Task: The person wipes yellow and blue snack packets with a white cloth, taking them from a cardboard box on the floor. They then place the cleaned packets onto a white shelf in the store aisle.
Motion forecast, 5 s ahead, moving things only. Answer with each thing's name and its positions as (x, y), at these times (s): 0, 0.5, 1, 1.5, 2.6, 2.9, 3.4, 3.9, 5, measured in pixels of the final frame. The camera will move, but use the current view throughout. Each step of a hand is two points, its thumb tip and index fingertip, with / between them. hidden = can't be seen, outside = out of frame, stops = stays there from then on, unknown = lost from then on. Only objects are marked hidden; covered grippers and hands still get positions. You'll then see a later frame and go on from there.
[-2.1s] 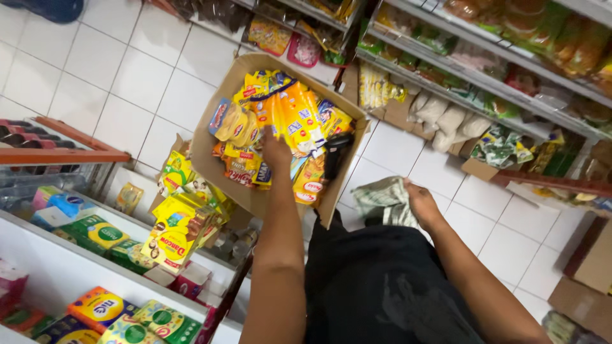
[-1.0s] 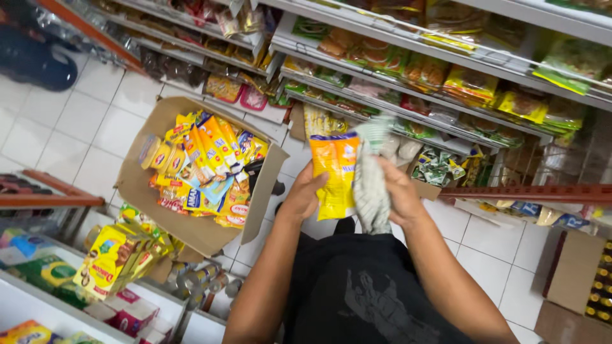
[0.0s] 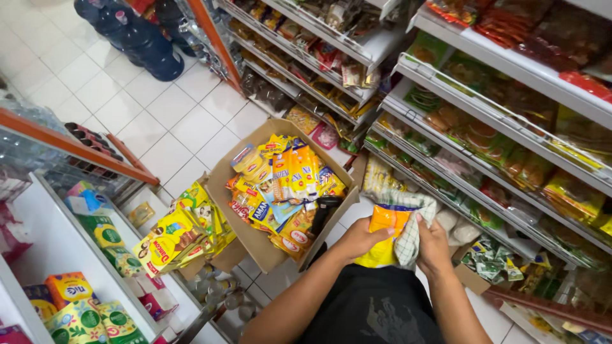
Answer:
yellow-orange Maizena packet: (384, 235) (362, 220) (346, 230) (384, 245) outside outside (515, 333) (406, 245) (447, 241)
white checked cloth: (411, 225) (381, 199) (374, 232) (420, 252) (538, 341) outside (539, 338) (445, 249) (447, 257)
left hand: (392, 231)/(397, 225) (367, 222)/(372, 217) (355, 227)/(360, 228) (385, 247)/(390, 249) outside outside (535, 343)/(528, 330) (409, 239)/(415, 233) (443, 261)/(456, 238)
right hand: (418, 218)/(412, 210) (401, 184)/(388, 190) (370, 220)/(375, 206) (449, 253)/(436, 243) outside outside (561, 332)/(551, 324) (445, 269)/(443, 255) (452, 253)/(467, 240)

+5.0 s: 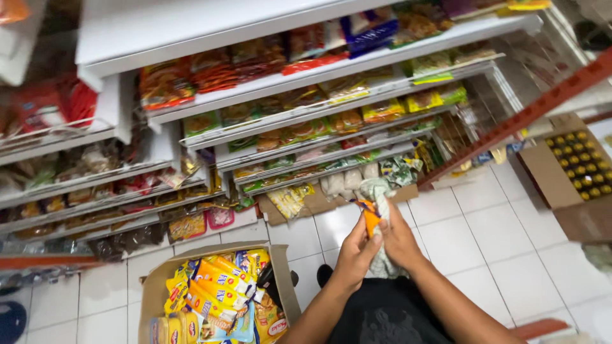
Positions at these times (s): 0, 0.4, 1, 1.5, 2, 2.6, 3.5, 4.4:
yellow-orange Maizena packet: (370, 220) (408, 227) (458, 192) (489, 198) (478, 198) (480, 194) (487, 185) (474, 191)
white checked cloth: (382, 225) (419, 227) (484, 190) (485, 204) (516, 217) (514, 215) (514, 205) (498, 211)
left hand: (381, 239)/(373, 209) (401, 216)/(404, 203) (443, 181)/(473, 175) (462, 175)/(485, 178) (440, 161)/(477, 157) (495, 202)/(469, 183) (488, 187)/(488, 181) (471, 187)/(469, 180)
right hand: (381, 221)/(381, 198) (437, 199)/(410, 202) (482, 207)/(484, 178) (491, 185)/(469, 184) (509, 206)/(496, 197) (506, 202)/(498, 187) (511, 185)/(496, 174) (491, 185)/(473, 186)

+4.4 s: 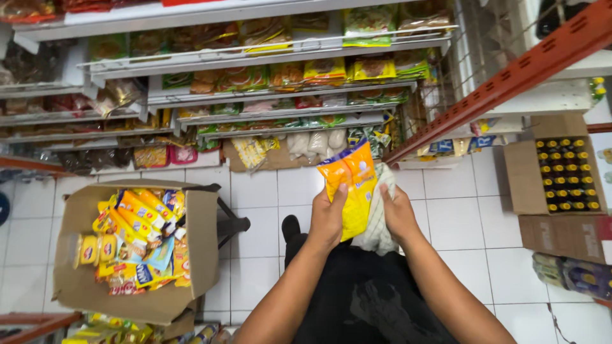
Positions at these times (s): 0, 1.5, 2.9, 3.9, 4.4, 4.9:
yellow-orange Maizena packet: (351, 189) (251, 178) (212, 174) (216, 190) stops
white checked cloth: (381, 212) (248, 205) (193, 193) (204, 189) (206, 186) (220, 191)
left hand: (345, 186)/(353, 175) (237, 171)/(262, 159) (188, 166)/(226, 155) (196, 167)/(220, 158) (189, 165)/(215, 150) (196, 167)/(222, 159)
right hand: (379, 184)/(369, 181) (236, 190)/(237, 177) (186, 171)/(190, 160) (197, 166)/(197, 154) (200, 154)/(203, 143) (216, 155)/(224, 145)

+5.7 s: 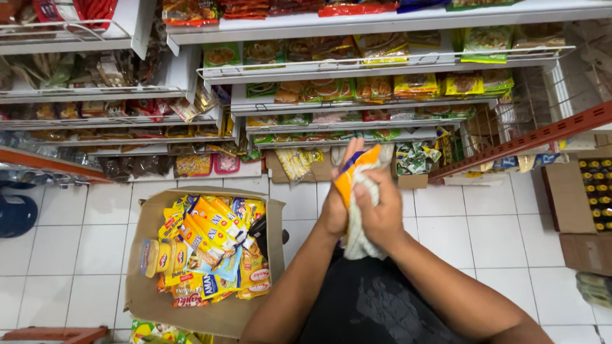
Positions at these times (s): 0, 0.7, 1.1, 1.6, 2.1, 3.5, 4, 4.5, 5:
yellow-orange Maizena packet: (350, 180) (376, 176) (435, 196) (572, 218) outside (430, 188) (361, 182) (348, 181) (344, 176)
white checked cloth: (364, 208) (376, 216) (440, 231) (566, 261) (588, 263) (443, 219) (398, 207) (382, 213) (377, 214)
left hand: (333, 172)/(356, 141) (348, 173)/(383, 157) (447, 206)/(444, 175) (578, 226)/(578, 202) outside/(611, 195) (420, 179)/(430, 156) (319, 165)/(357, 143) (323, 157)/(333, 152) (319, 149)/(329, 138)
right hand: (357, 187)/(361, 175) (367, 205)/(376, 187) (448, 203)/(461, 187) (585, 233)/(600, 223) (600, 236)/(605, 228) (436, 190)/(443, 179) (392, 177)/(389, 166) (376, 185)/(371, 181) (369, 194)/(364, 185)

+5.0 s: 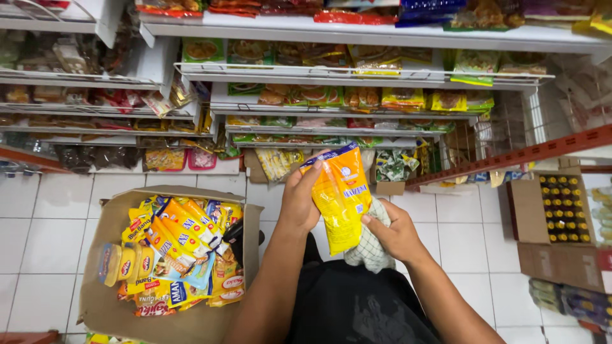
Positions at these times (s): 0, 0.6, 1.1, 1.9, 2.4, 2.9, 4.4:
yellow-orange Maizena packet: (341, 198) (370, 186) (486, 214) (593, 250) (515, 247) (522, 257) hidden
white checked cloth: (371, 241) (414, 237) (484, 270) (600, 279) (584, 287) (589, 275) (552, 275)
left hand: (318, 165)/(329, 155) (381, 216)/(378, 194) (487, 244)/(485, 224) (595, 265)/(590, 249) (500, 227)/(512, 221) (517, 225)/(548, 217) (487, 238)/(505, 234)
right hand: (365, 218)/(359, 208) (439, 204)/(430, 195) (497, 245)/(491, 233) outside/(598, 252) (597, 289)/(571, 270) (582, 286)/(575, 267) (513, 252)/(520, 239)

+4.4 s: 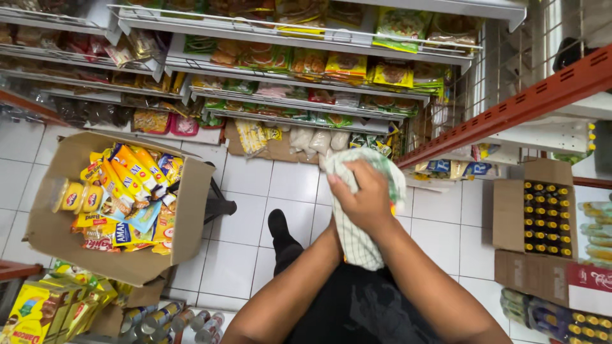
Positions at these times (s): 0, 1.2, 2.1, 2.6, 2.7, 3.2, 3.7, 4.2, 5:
yellow-orange Maizena packet: hidden (239, 150) (240, 142) (274, 155) (276, 155) (350, 182) (396, 183) (389, 195) (265, 173)
white checked cloth: (364, 205) (276, 158) (278, 168) (295, 186) (306, 179) (372, 183) (433, 202) (414, 209) (276, 153)
left hand: (346, 181)/(365, 178) (200, 116)/(239, 102) (225, 118)/(239, 115) (269, 152)/(277, 138) (275, 152)/(285, 140) (357, 178)/(365, 169) (396, 163)/(407, 162) (379, 179)/(395, 176) (251, 157)/(268, 138)
right hand: (330, 182)/(341, 170) (274, 153)/(274, 140) (276, 144)/(281, 131) (296, 150)/(300, 144) (318, 150)/(315, 146) (374, 171)/(395, 155) (437, 183)/(448, 170) (401, 188)/(414, 178) (275, 168)/(272, 147)

